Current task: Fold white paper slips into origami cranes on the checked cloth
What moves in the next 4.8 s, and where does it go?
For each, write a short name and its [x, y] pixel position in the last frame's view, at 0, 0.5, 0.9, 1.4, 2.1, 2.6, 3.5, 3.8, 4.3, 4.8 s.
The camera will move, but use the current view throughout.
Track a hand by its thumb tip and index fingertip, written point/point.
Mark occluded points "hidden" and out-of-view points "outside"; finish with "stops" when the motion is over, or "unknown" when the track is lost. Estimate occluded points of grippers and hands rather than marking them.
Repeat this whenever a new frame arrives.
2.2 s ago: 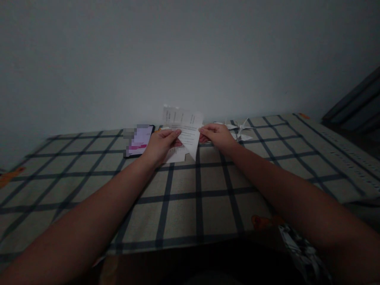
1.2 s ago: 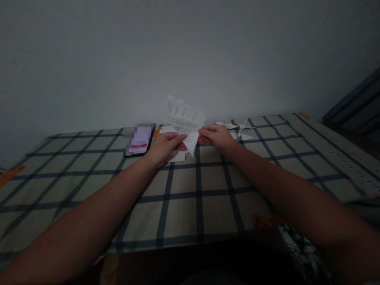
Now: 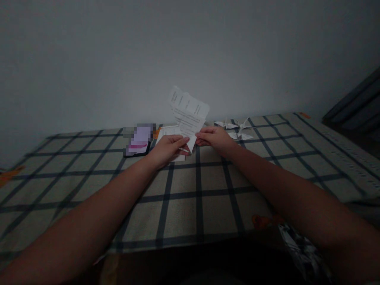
white printed paper slip: [189, 116] [191, 113] [192, 111] [191, 115] [188, 123] [191, 123] [195, 124] [196, 117] [194, 123] [187, 128]
left hand: [191, 138]/[190, 146] [193, 142]/[190, 147] [193, 147]/[191, 147] [189, 138]/[189, 133] [178, 126]/[177, 131] [174, 124]/[171, 133] [180, 134]/[181, 131] [183, 133]/[179, 140] [190, 145]/[190, 143] [192, 144]/[191, 144]
right hand: [194, 135]/[195, 137] [195, 134]/[196, 135] [195, 132]/[197, 134] [195, 135]/[196, 136] [202, 123]/[206, 131] [204, 120]/[204, 127] [207, 119]/[206, 121] [207, 117]/[207, 120] [205, 124]/[204, 117] [203, 123]/[201, 117]

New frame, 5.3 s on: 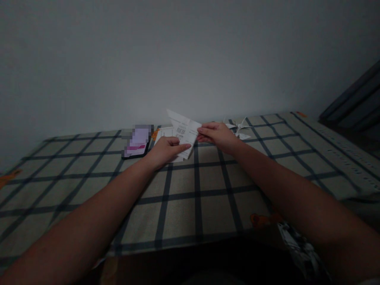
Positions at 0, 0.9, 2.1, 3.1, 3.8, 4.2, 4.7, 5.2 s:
white printed paper slip: [186, 131] [186, 132] [185, 132] [184, 134] [181, 133] [179, 132] [176, 130] [172, 128]
left hand: [190, 146]/[187, 150] [191, 148]/[187, 151] [191, 148]/[186, 151] [189, 142]/[182, 150] [189, 142]/[182, 150] [188, 141]/[182, 150] [186, 138]/[181, 147] [184, 136]/[181, 141]
right hand: [195, 130]/[197, 132] [197, 131]/[197, 134] [197, 130]/[196, 134] [194, 137]/[193, 139] [193, 140]/[191, 142] [192, 143]/[191, 145] [192, 145]/[190, 144] [191, 148]/[188, 144]

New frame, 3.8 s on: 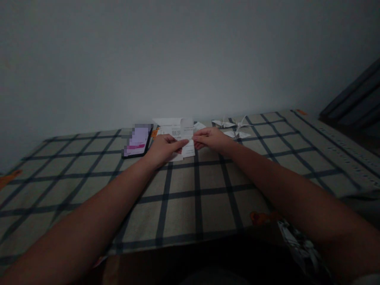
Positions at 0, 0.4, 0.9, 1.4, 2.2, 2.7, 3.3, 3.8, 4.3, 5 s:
white printed paper slip: [180, 132] [178, 131] [175, 129] [171, 127] [184, 134] [188, 139] [188, 141] stops
left hand: [189, 141]/[182, 149] [188, 140]/[182, 150] [185, 137]/[181, 146] [184, 135]/[181, 141] [187, 137]/[184, 145] [188, 142]/[182, 152] [189, 145]/[181, 154] [189, 141]/[185, 153] [186, 136]/[184, 150] [189, 143]/[188, 136]
right hand: [192, 139]/[190, 141] [192, 142]/[190, 144] [191, 144]/[189, 143] [191, 147]/[187, 143] [192, 139]/[191, 142] [193, 137]/[193, 137] [195, 131]/[194, 130] stops

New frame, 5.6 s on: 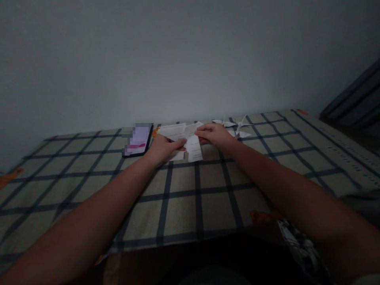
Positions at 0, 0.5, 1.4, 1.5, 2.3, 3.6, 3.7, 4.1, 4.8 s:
white printed paper slip: [189, 139] [187, 137] [180, 131] [180, 131] [177, 129] [194, 138] [194, 138] [194, 139] [189, 162]
left hand: [189, 141]/[187, 134] [189, 141]/[187, 135] [184, 135]/[181, 132] [184, 135]/[180, 132] [179, 132]/[176, 130] [186, 141]/[192, 130] [183, 134]/[186, 126] [189, 142]/[189, 130] [186, 137]/[188, 138]
right hand: [194, 134]/[193, 133] [194, 135]/[193, 134] [192, 141]/[193, 143] [192, 141]/[191, 142] [193, 142]/[187, 138] [197, 126]/[195, 129] [198, 126]/[196, 130] [204, 114]/[195, 117] [191, 139]/[192, 139]

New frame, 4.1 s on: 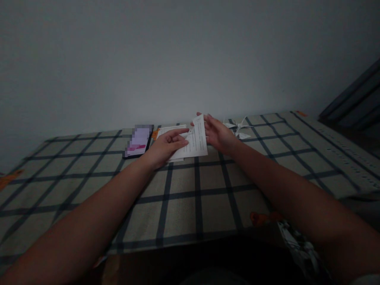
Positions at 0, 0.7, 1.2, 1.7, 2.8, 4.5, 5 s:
white printed paper slip: [194, 141] [189, 164] [188, 166] [188, 169] [188, 167] [187, 161] [187, 158]
left hand: [189, 143]/[189, 131] [187, 138]/[188, 140] [187, 142]/[186, 144] stops
right hand: [204, 116]/[195, 119] [191, 140]/[192, 140] [190, 143]/[192, 143] [190, 145]/[189, 146] stops

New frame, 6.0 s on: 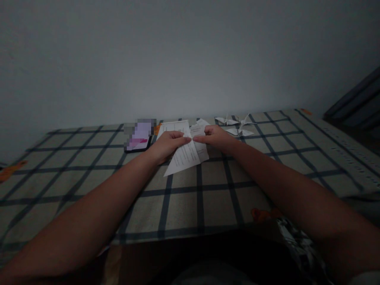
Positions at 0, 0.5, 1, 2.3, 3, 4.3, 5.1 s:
white printed paper slip: [190, 151] [189, 150] [189, 149] [189, 147] [188, 143] [186, 142] [184, 141]
left hand: [192, 141]/[190, 142] [191, 139]/[190, 140] [193, 142]/[192, 142] [192, 140]/[191, 141] [191, 140]/[190, 140] [191, 140]/[191, 138] [191, 141]/[191, 134]

